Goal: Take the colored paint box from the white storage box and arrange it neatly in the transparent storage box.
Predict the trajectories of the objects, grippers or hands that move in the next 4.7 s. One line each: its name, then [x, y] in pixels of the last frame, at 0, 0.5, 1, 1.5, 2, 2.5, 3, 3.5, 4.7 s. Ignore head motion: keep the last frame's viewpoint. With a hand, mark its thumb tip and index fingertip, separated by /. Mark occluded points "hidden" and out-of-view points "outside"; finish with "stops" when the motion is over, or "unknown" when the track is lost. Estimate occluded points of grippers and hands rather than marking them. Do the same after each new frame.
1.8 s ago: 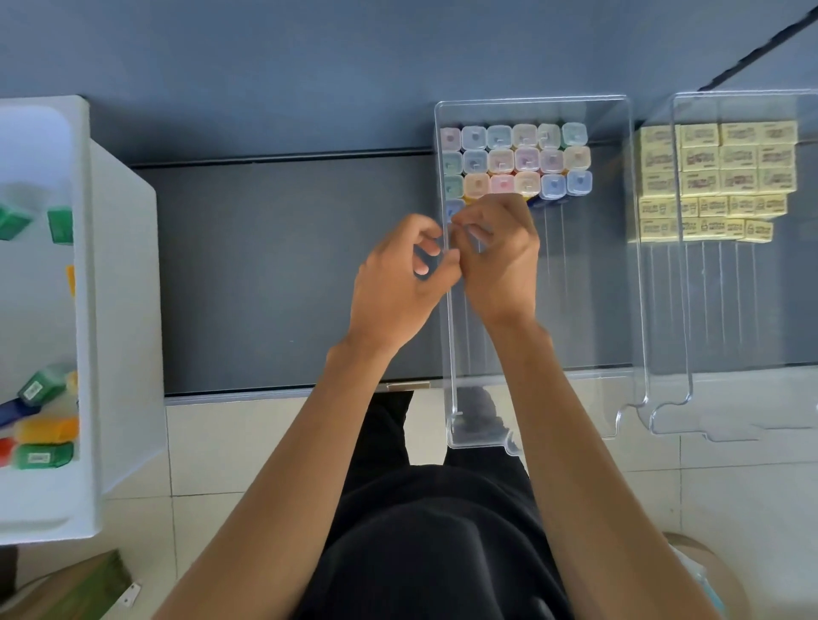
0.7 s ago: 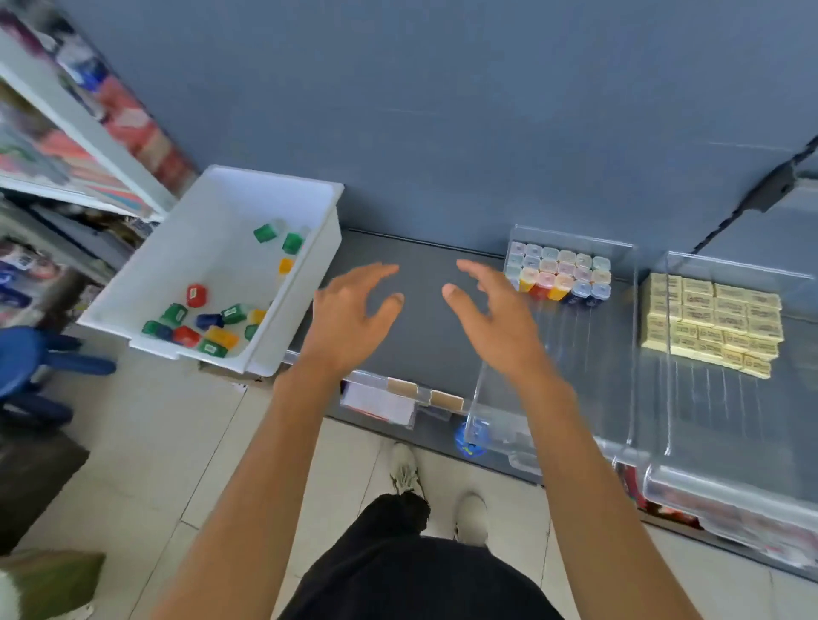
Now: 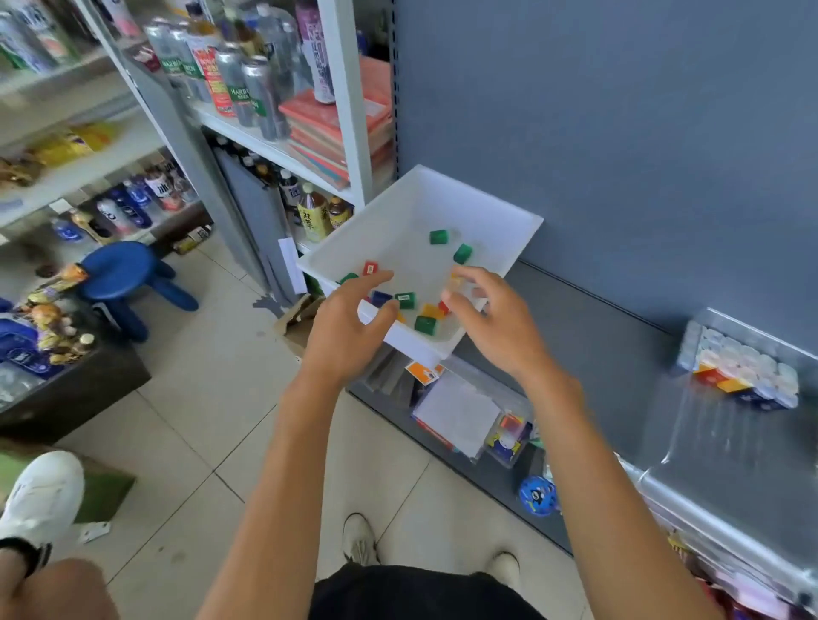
green paint box: [416, 321] [416, 321] [416, 321] [416, 321] hidden hidden hidden hidden [406, 238]
green paint box: [438, 236] [438, 236] [438, 236] hidden hidden hidden hidden hidden [421, 207]
green paint box: [463, 253] [463, 253] [463, 253] [459, 261] hidden hidden hidden hidden [418, 245]
red paint box: [444, 307] [444, 307] [444, 307] [444, 307] hidden hidden hidden hidden [429, 225]
yellow paint box: [448, 274] [448, 274] [448, 274] [448, 274] hidden hidden hidden hidden [412, 208]
yellow paint box: [422, 307] [422, 307] [422, 307] [422, 307] hidden hidden hidden hidden [398, 224]
left hand: [391, 298]/[393, 270] [363, 274]/[369, 251] [414, 237]/[422, 226] [460, 266]/[473, 263] [424, 304]/[457, 308] [428, 312]/[434, 305] [435, 299]/[433, 288] [436, 294]/[433, 285] [429, 198]/[425, 216]
right hand: [445, 286]/[448, 263] [398, 274]/[408, 259] [438, 246]/[448, 236] [449, 254]/[465, 250] [442, 282]/[455, 280] [441, 285]/[455, 283] [443, 281]/[454, 280] [441, 284]/[451, 286] [439, 255]/[443, 251]

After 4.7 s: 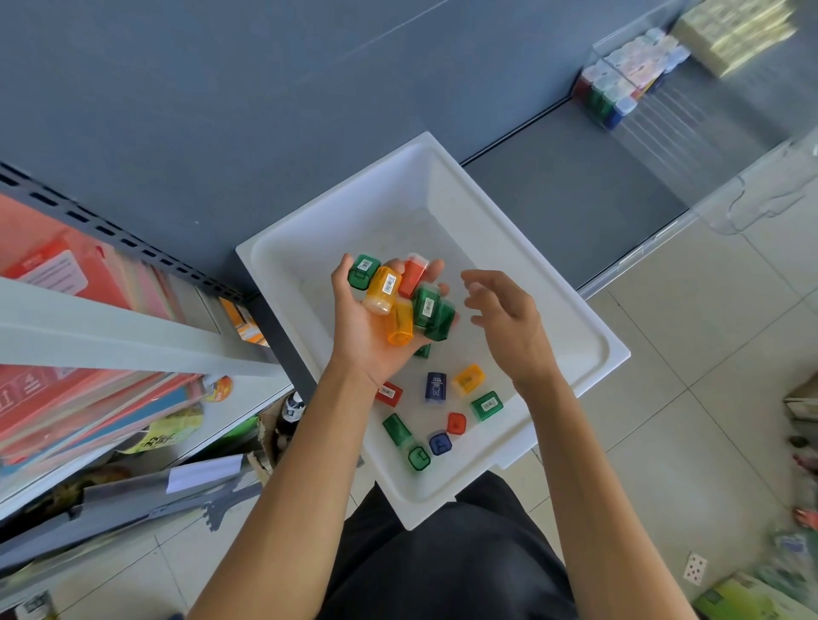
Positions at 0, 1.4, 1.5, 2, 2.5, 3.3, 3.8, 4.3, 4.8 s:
green paint box: [441, 321] [732, 311] [768, 316] outside [805, 145] [799, 76] [724, 60] [693, 72] [682, 76]
green paint box: [363, 271] [568, 271] [596, 277] [656, 207] [657, 143] [634, 151] [582, 166] stops
green paint box: [426, 304] [710, 293] [742, 298] [793, 208] [764, 138] [771, 96] [709, 77] [695, 85] [676, 90]
red paint box: [412, 275] [649, 274] [678, 280] [736, 196] hidden hidden hidden hidden hidden
yellow paint box: [382, 289] [618, 297] [649, 302] [714, 226] [712, 161] [681, 123] [663, 102] [648, 112] [633, 116]
yellow paint box: [400, 322] [649, 331] [689, 332] [736, 256] [735, 192] [749, 141] [695, 124] [677, 130] [660, 137]
left hand: [363, 253]/[410, 276] [615, 254]/[719, 292] [646, 259]/[750, 301] [715, 183]/[783, 208] [734, 103]/[782, 128] [786, 74]/[761, 90] [705, 61]/[713, 65] [677, 74]/[691, 72] [654, 83]/[666, 81]
right hand: [476, 284]/[459, 274] [719, 322]/[720, 284] [756, 327]/[752, 292] outside [814, 155]/[804, 115] outside/[789, 47] [732, 70]/[704, 48] [692, 84]/[678, 69] [681, 83]/[672, 78]

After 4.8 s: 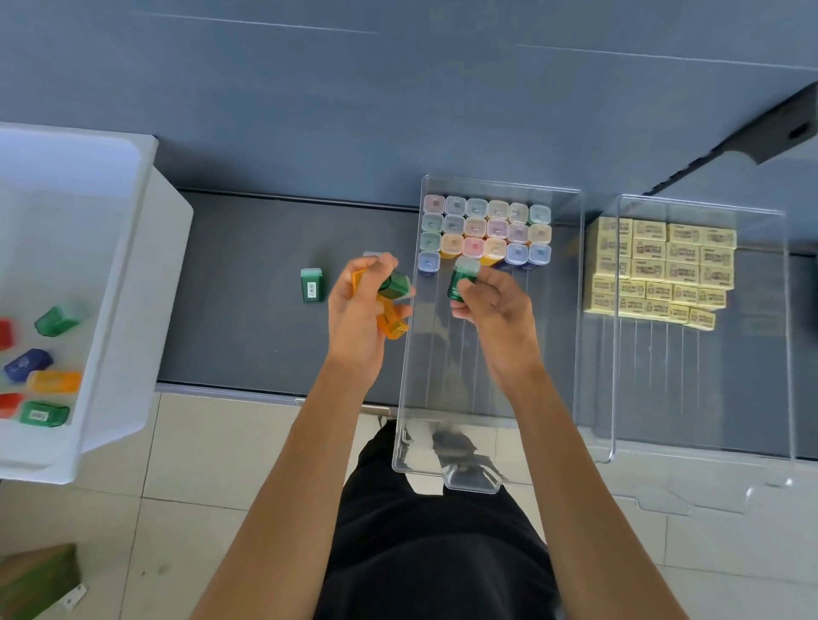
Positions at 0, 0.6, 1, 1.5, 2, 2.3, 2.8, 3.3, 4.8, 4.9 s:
green paint box: [464, 277] [451, 263] stops
green paint box: [312, 285] [312, 285] [312, 285] [304, 283] [297, 281] [293, 281] [430, 254] [488, 285] [475, 267] [475, 267]
green paint box: [396, 286] [378, 277] [383, 278] [309, 302] [254, 318] [244, 317] [343, 292] [425, 288] [481, 304] [492, 312]
yellow paint box: [359, 277] [346, 274] [351, 272] [276, 296] [230, 318] [220, 317] [305, 282] [384, 273] [441, 280] [442, 281]
yellow paint box: [391, 320] [377, 310] [380, 312] [309, 339] [264, 351] [255, 350] [339, 330] [410, 326] [457, 345] [467, 355]
left hand: [391, 261]/[393, 270] [373, 257]/[376, 267] [378, 256]/[379, 264] [305, 270]/[308, 284] [251, 289]/[254, 302] [240, 289]/[244, 304] [337, 251]/[340, 267] [423, 244]/[419, 258] [467, 263]/[487, 278] [471, 266]/[498, 287]
right hand: [461, 284]/[460, 271] [455, 276]/[462, 270] [464, 282]/[470, 268] [349, 268]/[344, 259] [285, 286]/[306, 256] [292, 278]/[290, 272] [414, 254]/[420, 258] [481, 283]/[494, 275] [493, 299]/[477, 303] [493, 309]/[485, 306]

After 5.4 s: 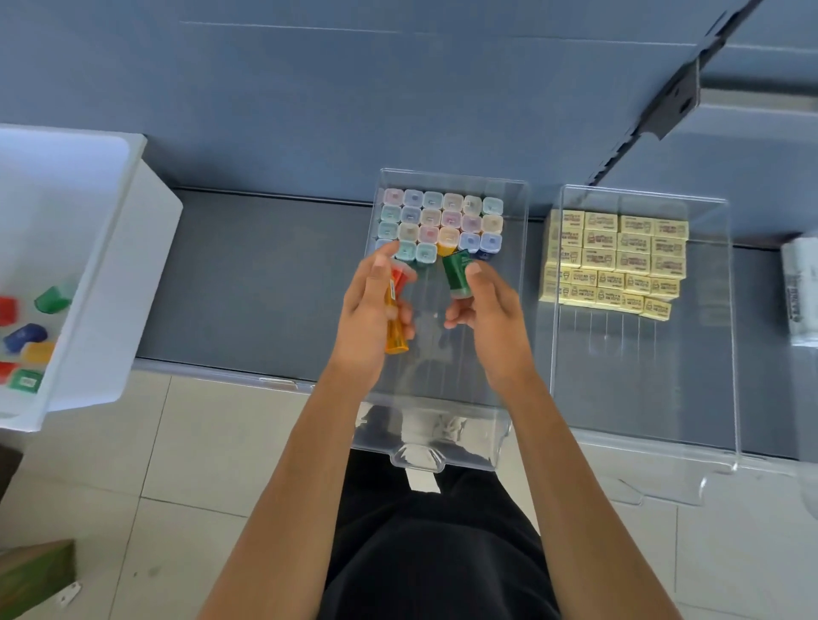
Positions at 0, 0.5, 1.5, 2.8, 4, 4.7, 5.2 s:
green paint box: [456, 275] [467, 271] [446, 257] stops
red paint box: [400, 276] [405, 254] [407, 256] [451, 277] [454, 283] [467, 261] [466, 260]
yellow paint box: [387, 262] [397, 267] [398, 273] [407, 285] [397, 284] [408, 265] [406, 263]
yellow paint box: [396, 334] [405, 303] [403, 306] [413, 335] [405, 331] [411, 312] [410, 307]
left hand: [384, 257]/[402, 242] [390, 233]/[410, 227] [387, 238]/[407, 231] [441, 271]/[444, 274] [428, 274]/[428, 279] [436, 259]/[434, 266] [435, 255]/[432, 261]
right hand: [470, 267]/[446, 267] [471, 270]/[471, 273] [445, 257]/[458, 254] [468, 277]/[447, 292] [467, 265]/[472, 273] [467, 252]/[477, 259] [466, 275]/[502, 246]

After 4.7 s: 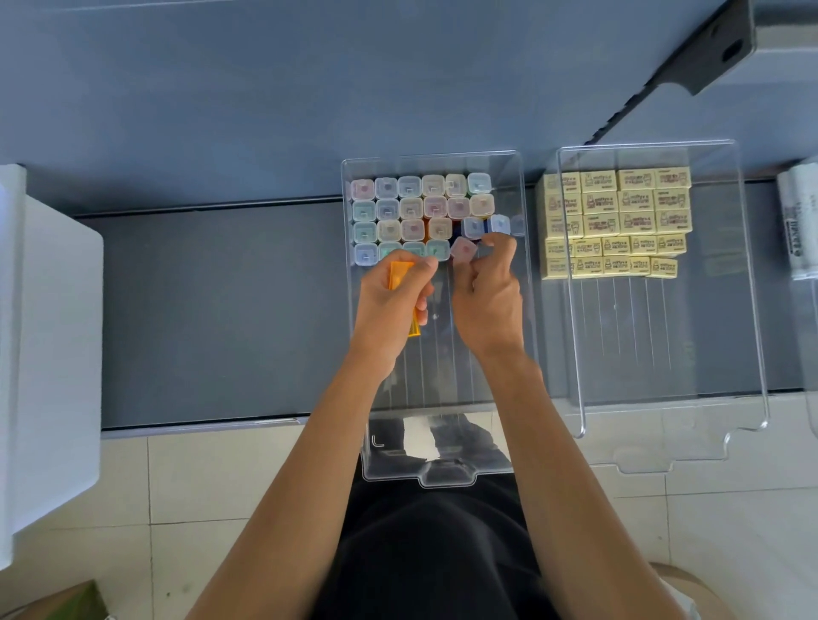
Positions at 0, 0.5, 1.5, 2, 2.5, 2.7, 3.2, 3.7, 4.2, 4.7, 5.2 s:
yellow paint box: [400, 272] [398, 270] [404, 272] [452, 271] [456, 288] [465, 285] [495, 256] [484, 244] [479, 245] [484, 246] [491, 246]
yellow paint box: [414, 326] [413, 321] [413, 340] [422, 355] [425, 359] [436, 360] [445, 315] [439, 267] [431, 260] [433, 278] [449, 298]
left hand: [432, 260]/[431, 270] [429, 255]/[429, 264] [434, 257]/[432, 285] [454, 284]/[458, 282] [438, 286]/[456, 288] [450, 296]/[468, 297] [439, 316]/[447, 281] [435, 256]/[432, 235] [424, 251]/[423, 233] [425, 269]/[417, 246] [441, 299]/[431, 289]
right hand: [464, 243]/[474, 247] [465, 268]/[499, 228] [466, 280]/[468, 259] [470, 287]/[462, 275] [487, 289]/[480, 262] [491, 289]/[491, 271] [506, 269]/[517, 261] [486, 258]/[489, 235] [483, 260]/[492, 249] [491, 259]/[490, 259] [455, 313]/[457, 302]

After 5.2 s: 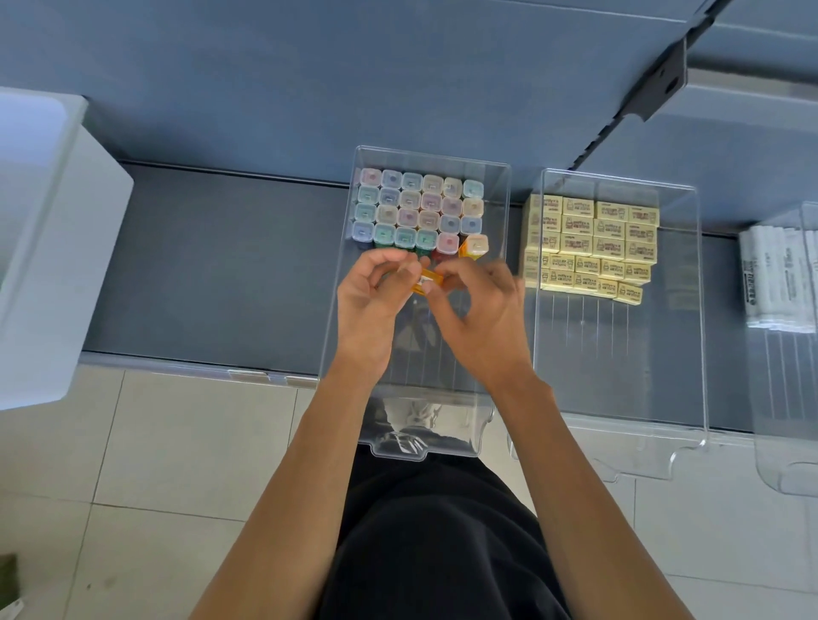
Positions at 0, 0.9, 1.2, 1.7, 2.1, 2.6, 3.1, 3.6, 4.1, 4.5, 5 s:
yellow paint box: [427, 280] [405, 279] [394, 269] [381, 259] [370, 258] [361, 254] stops
left hand: [416, 267]/[409, 257] [387, 273]/[383, 283] [373, 258]/[384, 274] [349, 285]/[345, 247] [344, 275]/[348, 248] [355, 254]/[361, 241] [420, 271]/[434, 256] [416, 245]/[441, 238] [415, 256]/[431, 249] [415, 272]/[428, 266] [414, 274]/[431, 265]
right hand: [427, 281]/[432, 276] [400, 290]/[401, 261] [388, 281]/[402, 269] [371, 265]/[376, 250] [368, 266]/[364, 246] [388, 262]/[394, 250] [465, 265]/[471, 244] [476, 263]/[477, 238] [471, 259]/[472, 235] [466, 259]/[475, 240] [461, 262]/[462, 246]

